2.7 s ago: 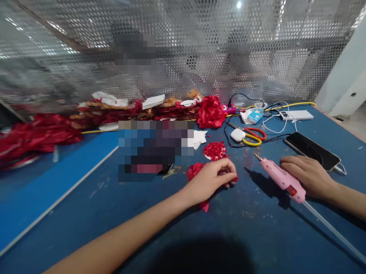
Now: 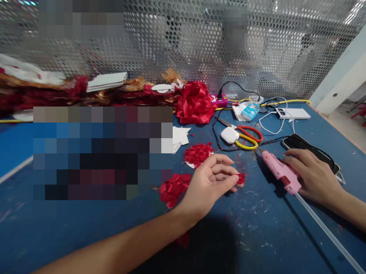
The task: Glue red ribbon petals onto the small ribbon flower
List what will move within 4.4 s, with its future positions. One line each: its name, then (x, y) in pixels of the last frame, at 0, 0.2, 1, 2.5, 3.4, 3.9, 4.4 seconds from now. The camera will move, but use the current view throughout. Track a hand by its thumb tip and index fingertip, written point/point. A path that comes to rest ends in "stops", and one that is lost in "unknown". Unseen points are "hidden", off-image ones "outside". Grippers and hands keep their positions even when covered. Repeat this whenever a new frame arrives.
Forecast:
pink hot glue gun: (281, 171) (280, 173) (292, 185) stops
small red ribbon petal: (241, 179) (249, 193) (270, 234) (269, 232) (268, 235) (269, 234) (270, 237)
left hand: (240, 177)/(230, 166) (248, 191)/(235, 175) (271, 241)/(251, 215) (260, 231)/(261, 219) (259, 231)/(263, 230) (260, 230)/(265, 234) (261, 234)/(269, 241)
right hand: (291, 171)/(282, 163) (300, 174)/(288, 167) (275, 239)/(274, 236) (276, 234)/(276, 241) (274, 238)/(272, 239) stops

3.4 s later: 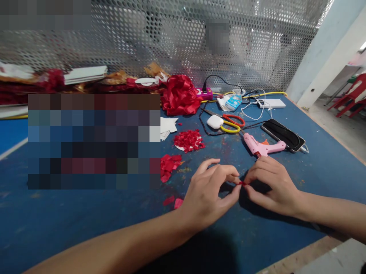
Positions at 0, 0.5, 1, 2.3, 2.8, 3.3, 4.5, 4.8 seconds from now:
small red ribbon petal: (242, 183) (243, 182) (243, 184) (243, 141) hidden hidden hidden hidden
left hand: (236, 183)/(237, 178) (236, 181)/(239, 181) (237, 183)/(241, 184) (239, 182)/(242, 184) (247, 204)/(251, 203) (246, 203)/(249, 206) (243, 205)/(244, 206) (244, 207)/(244, 207)
right hand: (246, 185)/(246, 186) (248, 184)/(247, 187) (246, 185)/(245, 188) (248, 139)/(248, 145) (204, 134)/(203, 137) (191, 131)/(186, 134) (162, 120)/(178, 128) (160, 116)/(181, 124)

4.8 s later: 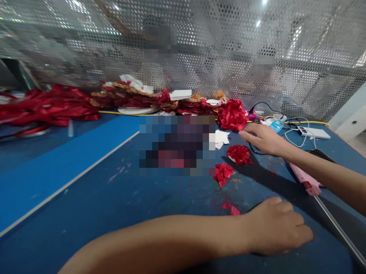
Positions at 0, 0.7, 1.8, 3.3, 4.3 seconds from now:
right hand: (238, 134)/(247, 142) (258, 102)/(268, 129) (246, 136)/(257, 137) (243, 129)/(260, 143) (235, 136)/(232, 137)

